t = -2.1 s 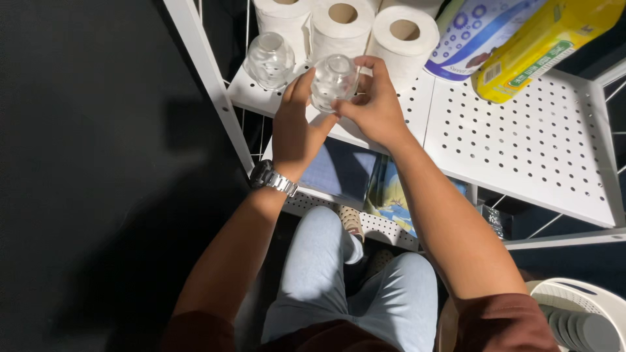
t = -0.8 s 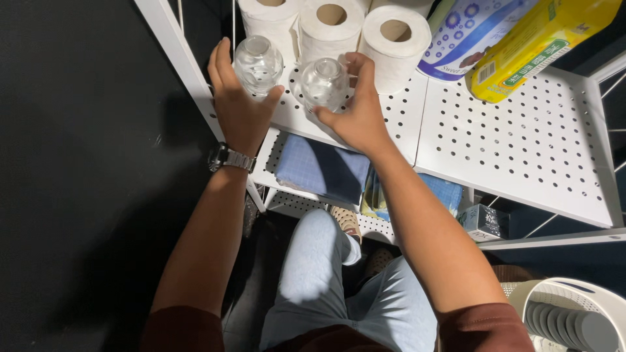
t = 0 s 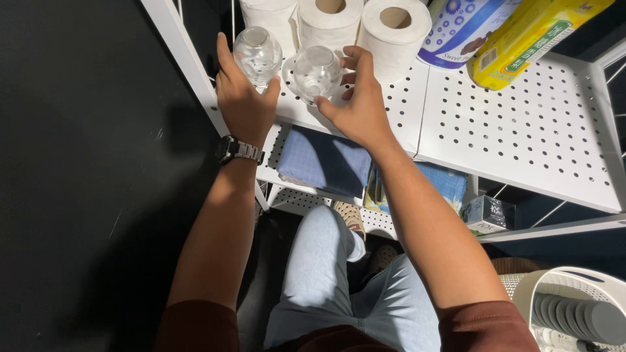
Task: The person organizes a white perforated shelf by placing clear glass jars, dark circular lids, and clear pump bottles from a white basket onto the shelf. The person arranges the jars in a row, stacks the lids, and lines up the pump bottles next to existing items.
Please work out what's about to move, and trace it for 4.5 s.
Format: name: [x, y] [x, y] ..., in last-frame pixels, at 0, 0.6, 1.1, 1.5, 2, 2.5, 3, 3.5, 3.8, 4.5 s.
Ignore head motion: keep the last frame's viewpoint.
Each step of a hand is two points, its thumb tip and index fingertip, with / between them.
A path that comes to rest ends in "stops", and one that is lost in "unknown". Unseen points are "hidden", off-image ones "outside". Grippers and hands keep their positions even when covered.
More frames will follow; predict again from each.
round clear glass jar: [256, 55] [256, 56] [256, 57] [256, 58] [258, 57] [258, 58] [258, 56] [269, 59] stops
left hand: [272, 80]/[222, 39] [271, 83]/[212, 39] [270, 83]/[208, 39] [269, 84]/[209, 39] [280, 82]/[217, 37] [271, 83]/[215, 40] [274, 81]/[212, 37] [278, 92]/[231, 43] [394, 196]/[360, 172] outside/[587, 349]
right hand: [317, 101]/[344, 53] [316, 101]/[343, 58] [315, 107]/[341, 64] [313, 107]/[340, 68] [313, 109]/[342, 72] [312, 107]/[342, 73] [305, 107]/[342, 75] [371, 151]/[391, 136] [567, 282]/[602, 294] outside

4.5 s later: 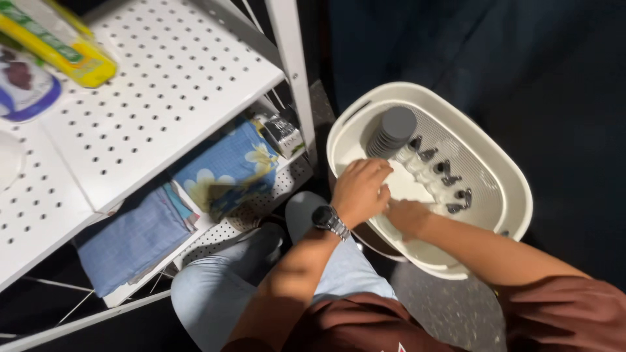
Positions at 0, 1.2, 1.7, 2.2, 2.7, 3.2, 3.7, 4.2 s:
round clear glass jar: hidden [419, 147] [110, 171] outside outside outside stops
left hand: [387, 186]/[392, 171] [375, 195]/[367, 151] [129, 208]/[43, 214] outside [26, 234]/outside [45, 229]/outside [351, 199]/[331, 173] [361, 184]/[362, 165]
right hand: [409, 238]/[388, 209] [441, 189]/[416, 112] [104, 227]/[57, 150] outside [6, 239]/outside [23, 229]/outside [378, 194]/[378, 175] [378, 213]/[360, 179]

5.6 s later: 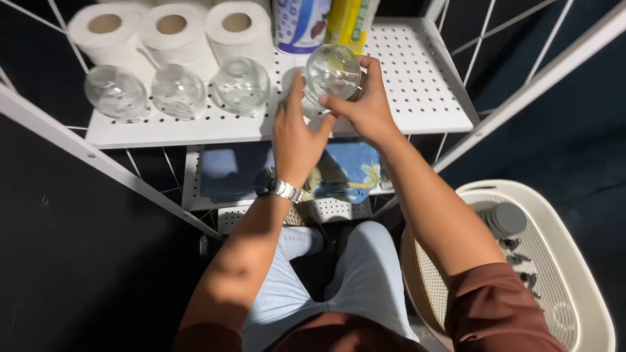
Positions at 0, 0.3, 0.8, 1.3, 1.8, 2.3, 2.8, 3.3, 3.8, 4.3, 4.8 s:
round clear glass jar: [333, 74] [306, 61] [300, 64] stops
dark gray round lid: [509, 218] [509, 218] [509, 218] [509, 218] [509, 218] [508, 217] [502, 216] [479, 174] [358, 71] [347, 83] [345, 82]
left hand: [331, 116]/[298, 73] [327, 126]/[296, 81] [325, 128]/[295, 86] [324, 128]/[299, 93] [348, 129]/[332, 98] [510, 230]/[504, 208] [522, 231]/[497, 207] [492, 203]/[492, 168] [388, 104]/[355, 69] [385, 105]/[350, 80] [387, 109]/[354, 85]
right hand: [321, 98]/[350, 66] [298, 84]/[324, 53] [298, 88]/[325, 51] [304, 93]/[332, 47] [483, 168]/[541, 134] [509, 238]/[536, 224] [520, 233]/[540, 220] [494, 193]/[516, 163] [355, 91]/[374, 67] [346, 99]/[368, 79] [348, 97]/[369, 69]

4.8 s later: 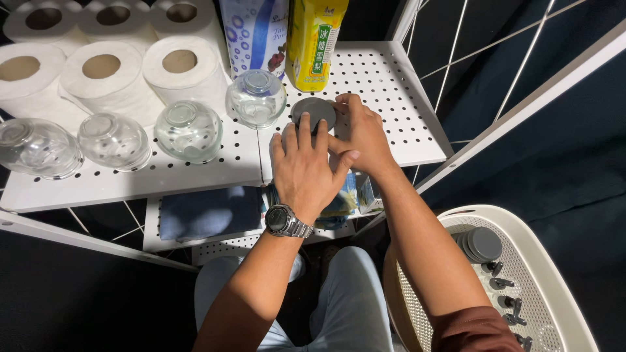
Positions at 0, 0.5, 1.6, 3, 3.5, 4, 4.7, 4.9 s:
small stack of dark gray round lids: [485, 243] [485, 243] [485, 243] [489, 246] [499, 247] [347, 116] [311, 109] [312, 109]
left hand: [358, 151]/[321, 122] [357, 151]/[321, 122] [357, 151]/[321, 121] [506, 221]/[480, 233] [516, 253]/[486, 236] [319, 130]/[307, 107] [302, 148]/[294, 128] [302, 148]/[294, 126]
right hand: [317, 133]/[337, 103] [319, 137]/[337, 98] [317, 136]/[337, 100] [480, 261]/[509, 260] [500, 255]/[526, 250] [344, 142]/[375, 113] [301, 132]/[323, 92] [304, 134]/[326, 93]

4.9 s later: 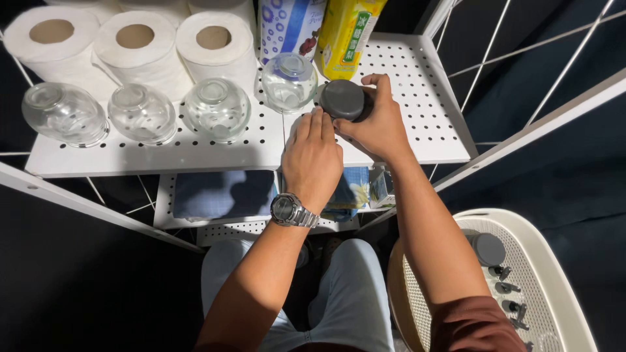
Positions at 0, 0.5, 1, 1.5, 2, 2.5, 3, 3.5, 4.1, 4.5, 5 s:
small stack of dark gray round lids: [488, 249] [488, 249] [488, 249] [488, 249] [488, 249] [490, 250] [482, 248] [509, 249] [380, 101] [345, 91] [344, 95]
left hand: [332, 139]/[325, 115] [330, 139]/[328, 114] [329, 138]/[328, 114] [331, 139]/[331, 116] [343, 144]/[340, 128] [496, 289]/[487, 275] [476, 272]/[470, 251] [505, 284]/[488, 259] [353, 148]/[338, 123] [348, 145]/[331, 127] [347, 147]/[331, 126]
right hand: [336, 124]/[362, 84] [341, 125]/[365, 84] [341, 126]/[365, 84] [348, 127]/[369, 83] [412, 213]/[422, 146] [498, 275]/[514, 255] [485, 266]/[505, 251] [505, 266]/[525, 246] [372, 126]/[393, 88] [334, 111]/[352, 75] [328, 124]/[368, 61]

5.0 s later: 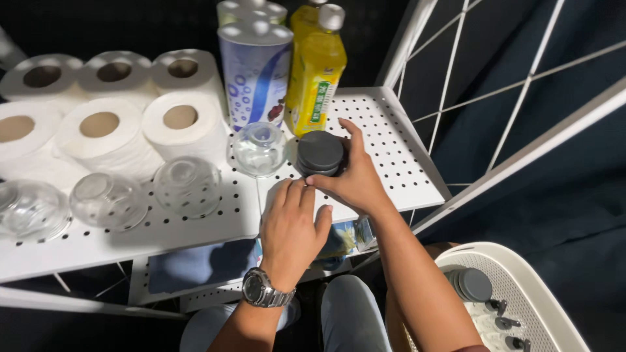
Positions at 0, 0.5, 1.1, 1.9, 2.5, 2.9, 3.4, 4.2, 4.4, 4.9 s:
clear bottle with black pump: [483, 308] [483, 308] [483, 308] [534, 306] [493, 264] [398, 156] [351, 98] [348, 96] stops
left hand: [329, 205]/[310, 186] [330, 214]/[318, 192] [464, 308]/[452, 295] [510, 343]/[516, 319] [501, 295]/[483, 258] [392, 198]/[390, 163] [381, 209]/[374, 194] stops
right hand: [307, 185]/[338, 122] [357, 159]/[378, 143] [514, 296]/[525, 285] [548, 310]/[551, 299] [514, 295]/[546, 242] [391, 171]/[403, 152] [337, 115]/[361, 100] [342, 122]/[357, 99] [344, 121]/[356, 100] [340, 120]/[350, 109]

